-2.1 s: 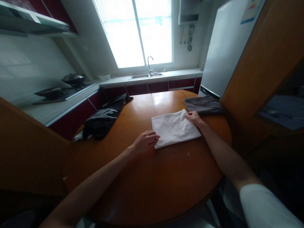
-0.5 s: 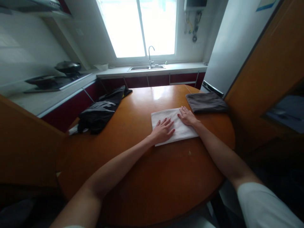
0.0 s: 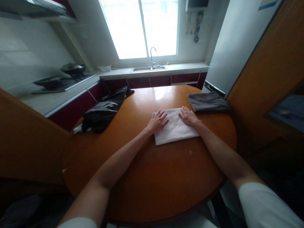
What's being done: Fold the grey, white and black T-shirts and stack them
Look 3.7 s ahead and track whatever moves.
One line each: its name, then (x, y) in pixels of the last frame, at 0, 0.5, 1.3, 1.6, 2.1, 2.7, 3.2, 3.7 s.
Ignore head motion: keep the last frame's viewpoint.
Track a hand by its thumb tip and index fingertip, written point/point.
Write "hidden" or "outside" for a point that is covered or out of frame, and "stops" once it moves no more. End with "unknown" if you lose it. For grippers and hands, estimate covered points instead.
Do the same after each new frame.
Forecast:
left hand: (169, 122)/(168, 115) (167, 121)/(166, 115) (177, 133)/(177, 125) (177, 133)/(177, 125) (167, 120)/(166, 115) (174, 130)/(173, 121) unknown
right hand: (179, 114)/(181, 109) (171, 118)/(171, 112) (176, 117)/(176, 112) (176, 117)/(176, 112) (176, 117)/(176, 112) (175, 118)/(175, 112) (188, 116)/(192, 119) (186, 116)/(189, 118)

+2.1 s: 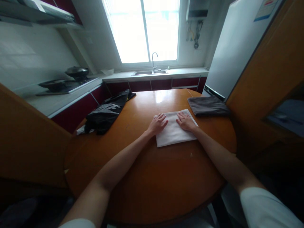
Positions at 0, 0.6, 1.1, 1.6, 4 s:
folded white T-shirt: (176, 127) (176, 127) (178, 127) (178, 127) (206, 92)
left hand: (168, 123)/(168, 118) (176, 132)/(175, 123) unknown
right hand: (177, 120)/(177, 115) (176, 120)/(177, 115) (189, 118)/(193, 121) (187, 118)/(190, 121) (215, 79)/(214, 83)

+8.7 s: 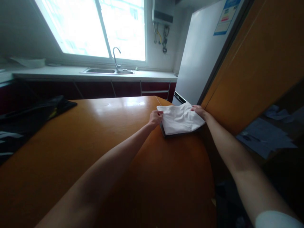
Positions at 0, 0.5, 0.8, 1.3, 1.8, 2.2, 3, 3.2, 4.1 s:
left hand: (163, 115)/(162, 114) (178, 129)/(176, 122) (178, 131)/(177, 124) (165, 137)/(165, 128) (97, 162)/(99, 150) (91, 171)/(93, 156) (91, 170)/(93, 156) stops
right hand: (190, 110)/(188, 109) (179, 108)/(181, 104) (181, 107)/(184, 105) (188, 114)/(187, 111) (120, 148)/(115, 146) (107, 162)/(107, 152) stops

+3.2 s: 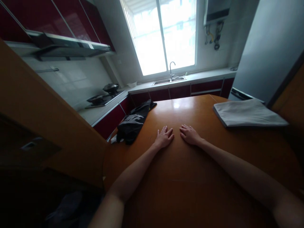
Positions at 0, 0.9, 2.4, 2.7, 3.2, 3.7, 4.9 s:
black T-shirt with grey Nike logo: (133, 123) (133, 123) (148, 120) (149, 121) (168, 125) (172, 127) (178, 127)
left hand: (174, 135)/(172, 129) (173, 134)/(172, 129) (164, 128)/(165, 126) (155, 129)/(154, 128) (177, 133)/(177, 131) (160, 130)/(160, 127) (160, 127)/(158, 125)
right hand: (181, 134)/(179, 129) (181, 134)/(180, 129) (181, 134)/(180, 129) (181, 134)/(179, 129) (189, 123)/(186, 121) (177, 138)/(175, 138) (195, 122)/(192, 119)

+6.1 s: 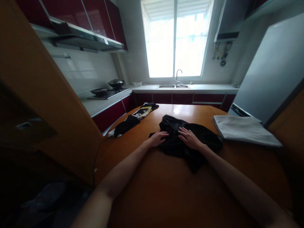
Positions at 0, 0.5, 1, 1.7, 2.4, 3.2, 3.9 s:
black T-shirt with grey Nike logo: (184, 139) (187, 140) (188, 141) (187, 140) (190, 145) (184, 147) (181, 153)
left hand: (165, 139)/(170, 135) (161, 127)/(161, 129) (158, 133)/(161, 126) (158, 126)/(156, 127) (152, 128)/(152, 120) (142, 139)/(148, 136) (144, 141)/(143, 142)
right hand: (179, 136)/(177, 132) (193, 128)/(197, 134) (185, 136)/(184, 134) (206, 120)/(205, 119) (235, 124)/(230, 121) (208, 147)/(203, 148) (210, 141)/(210, 139)

